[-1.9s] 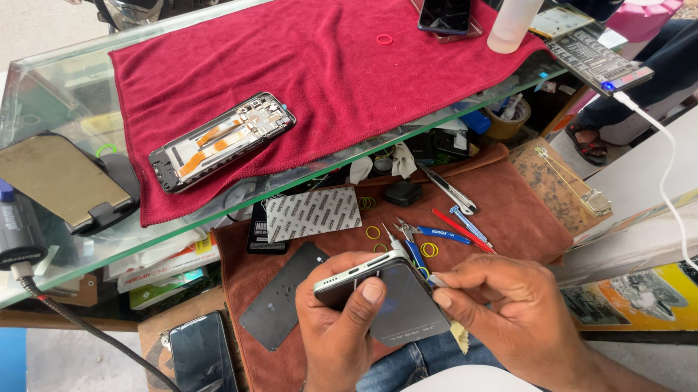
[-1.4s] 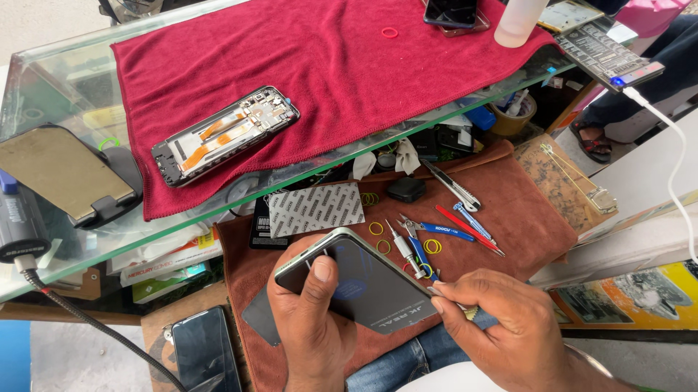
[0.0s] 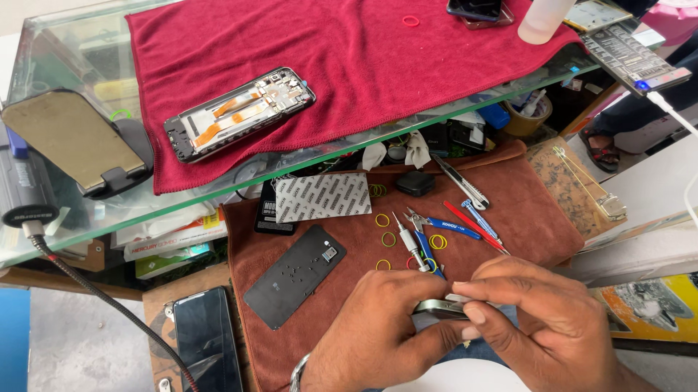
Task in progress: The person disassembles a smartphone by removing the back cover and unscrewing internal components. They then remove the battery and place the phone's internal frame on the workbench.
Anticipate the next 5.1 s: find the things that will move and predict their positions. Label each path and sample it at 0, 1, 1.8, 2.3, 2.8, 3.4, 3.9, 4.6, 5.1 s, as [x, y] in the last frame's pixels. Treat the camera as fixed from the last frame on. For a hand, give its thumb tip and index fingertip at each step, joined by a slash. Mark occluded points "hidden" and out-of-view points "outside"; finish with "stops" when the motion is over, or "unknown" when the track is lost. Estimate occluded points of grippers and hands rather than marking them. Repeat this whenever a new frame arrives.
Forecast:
smartphone with exposed battery: [438, 313] [436, 294] [437, 293] [416, 328] [414, 333] [406, 263] [377, 265] [374, 273] [373, 279]
thin metal pry tool: [458, 298] [459, 280] [466, 281] hidden hidden [474, 263] [492, 304] [489, 305] [487, 309]
pale green phone rim frame: [438, 307] [436, 289] [437, 286] [418, 326] [417, 331] [406, 261] [380, 261] [376, 266] [375, 272]
left hand: [472, 333]/[448, 320] [456, 311]/[444, 297] [464, 312]/[443, 300] [436, 275]/[425, 226] [433, 280]/[414, 238] [380, 244]/[376, 207] [368, 251]/[328, 215] [388, 263]/[323, 241] [407, 271]/[319, 244]
right hand: [472, 313]/[461, 285] [454, 298]/[453, 283] [455, 297]/[461, 281] [476, 272]/[441, 275] [452, 292]/[427, 282] [457, 305]/[458, 264] [499, 310]/[518, 294] [493, 305]/[503, 298] [483, 309]/[495, 310]

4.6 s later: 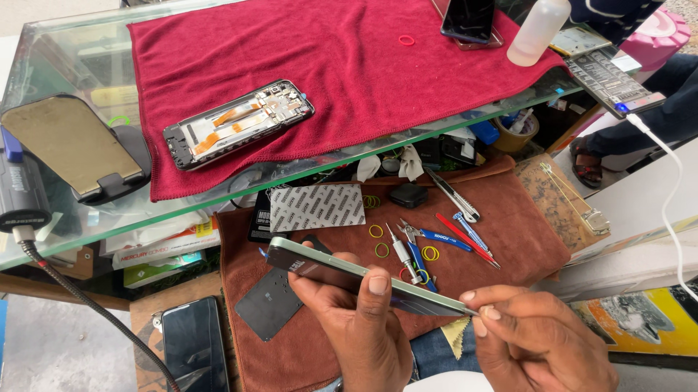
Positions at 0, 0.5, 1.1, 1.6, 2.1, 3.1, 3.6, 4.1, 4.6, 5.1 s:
smartphone with exposed battery: [365, 281] [364, 286] [406, 273] [418, 276] [413, 274] [464, 290] [471, 291] [467, 293] [382, 276] [373, 268]
thin metal pry tool: [476, 313] [473, 316] [477, 288] [474, 278] [473, 279] [483, 214] [499, 237] [508, 233] [490, 221] [412, 243]
pale green phone rim frame: [368, 274] [366, 280] [415, 268] [423, 272] [420, 272] [467, 288] [475, 289] [471, 291] [380, 278] [373, 268]
left hand: [379, 271]/[316, 249] [397, 279]/[312, 252] [426, 267]/[379, 230] [444, 284]/[388, 218] [434, 279]/[383, 217] [487, 346]/[440, 223] [487, 341]/[456, 231] [474, 341]/[447, 226] [373, 290]/[371, 202] [312, 233]/[376, 199]
right hand: [480, 312]/[489, 306] [470, 317]/[482, 318] [486, 304]/[498, 287] [493, 334]/[471, 263] [487, 349]/[474, 267] [502, 316]/[476, 229] [512, 301]/[497, 235] [512, 300]/[511, 226] [491, 255]/[482, 223] [423, 268]/[430, 242]

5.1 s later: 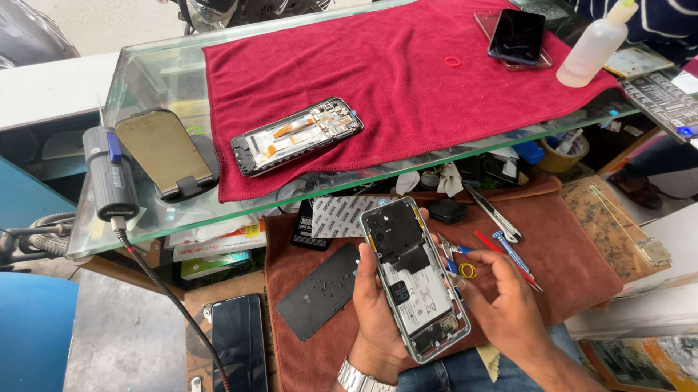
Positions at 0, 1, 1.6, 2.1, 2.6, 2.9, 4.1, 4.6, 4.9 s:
smartphone with exposed battery: [414, 279] [432, 282] [484, 322] [494, 332] [494, 330] [503, 329] [171, 294] [196, 289] [213, 287]
pale green phone rim frame: [414, 279] [465, 286] [488, 320] [498, 327] [497, 326] [507, 325] [359, 282] [351, 258] [358, 262]
black motherboard cover: [395, 232] [426, 243] hidden hidden hidden hidden [124, 267] [163, 261] [181, 258]
left hand: [358, 240]/[420, 213] [396, 254]/[451, 245] [508, 383]/[495, 274] [506, 384]/[515, 283] [512, 370]/[518, 284] [512, 363]/[522, 282] [70, 334]/[166, 235] [109, 323]/[208, 224] [129, 315]/[224, 223]
right hand: [462, 285]/[470, 259] [475, 354]/[497, 265] [548, 293]/[511, 258] [546, 313]/[522, 263] [545, 318]/[545, 274] [553, 310]/[551, 272] [383, 249]/[377, 239] [347, 250]/[342, 243] [345, 250]/[341, 243]

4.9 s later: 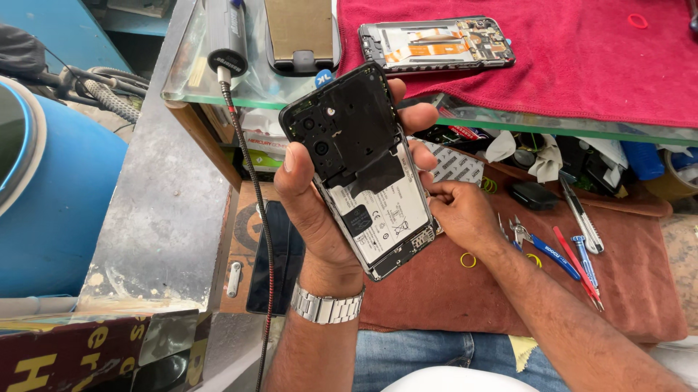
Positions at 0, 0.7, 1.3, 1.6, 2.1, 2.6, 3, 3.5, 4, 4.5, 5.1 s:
smartphone with exposed battery: [362, 172] [373, 171] [369, 174] [369, 175] [364, 174] [361, 174] [361, 171] [413, 183] [550, 279] [556, 306] [575, 316]
pale green phone rim frame: [436, 218] hidden hidden hidden hidden [415, 252] [407, 246] [397, 238] [388, 231] stops
black motherboard cover: [344, 126] [360, 124] [356, 127] [357, 127] [350, 126] [347, 127] [347, 123] [405, 128] [566, 231] [681, 246] [430, 240]
left hand: [285, 162]/[389, 110] [305, 153]/[399, 110] [305, 155]/[397, 111] [306, 156]/[397, 113] [301, 151]/[391, 109] [297, 147]/[386, 109] [294, 146]/[386, 106] [347, 140]/[441, 102] [514, 203]/[598, 230] [537, 224]/[607, 269] [574, 249]/[613, 292]
right hand: [430, 201]/[425, 193] [412, 237]/[411, 223] [403, 252]/[400, 237] [390, 253]/[386, 234] [376, 249]/[374, 222] [420, 266]/[400, 199] [393, 252]/[380, 174] [425, 229]/[431, 171] [573, 301]/[620, 251] outside [437, 225]/[432, 223]

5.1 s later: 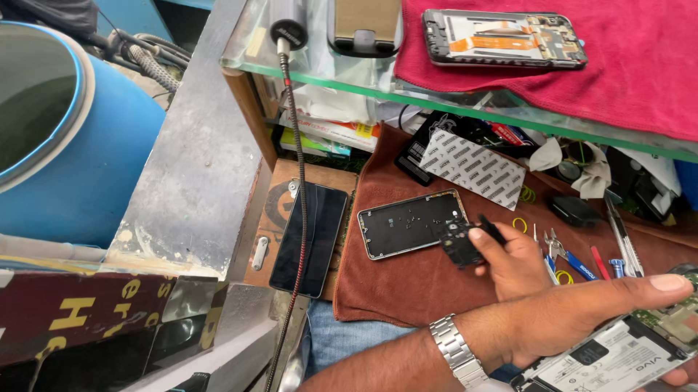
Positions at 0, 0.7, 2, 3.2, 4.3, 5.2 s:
smartphone with exposed battery: [622, 351] [642, 345] [656, 359] [613, 305] [642, 324] [636, 300]
black motherboard cover: [467, 244] [413, 237] stops
left hand: [636, 281]/[670, 334] [627, 265]/[694, 314] outside [651, 298]/[646, 236] [695, 322]/[677, 267] [651, 280]/[641, 231]
right hand: [477, 230]/[471, 227] [684, 279]/outside [666, 369]/[685, 369] [562, 385]/[615, 329] [614, 359]/[611, 349] [579, 363]/[568, 358]

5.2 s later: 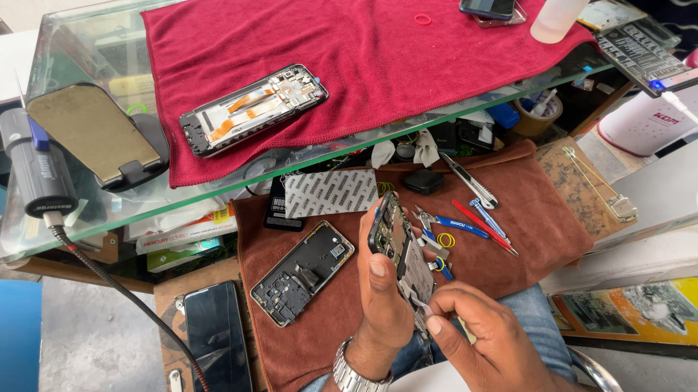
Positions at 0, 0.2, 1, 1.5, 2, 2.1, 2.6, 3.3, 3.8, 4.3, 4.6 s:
smartphone with exposed battery: [404, 267] [405, 265] [401, 263] [428, 266] [403, 279] [410, 284] [407, 269] [408, 269] [404, 268] [400, 265] [431, 250]
left hand: [377, 261]/[395, 198] [384, 265]/[393, 197] [384, 272]/[398, 197] [426, 296]/[422, 206] [337, 242]/[411, 204] [336, 241]/[419, 205] [351, 256]/[414, 218] [349, 255]/[412, 216] [338, 262]/[394, 210] [337, 267]/[386, 218] [395, 244]/[415, 210]
right hand: [434, 321]/[433, 319] [436, 317]/[430, 317] [444, 320]/[428, 288] [436, 312]/[438, 305] [460, 310]/[455, 280] [470, 299]/[466, 274] [410, 361]/[439, 316] [420, 341]/[437, 290] [424, 313]/[441, 264] [430, 306]/[445, 256] [448, 270]/[449, 242]

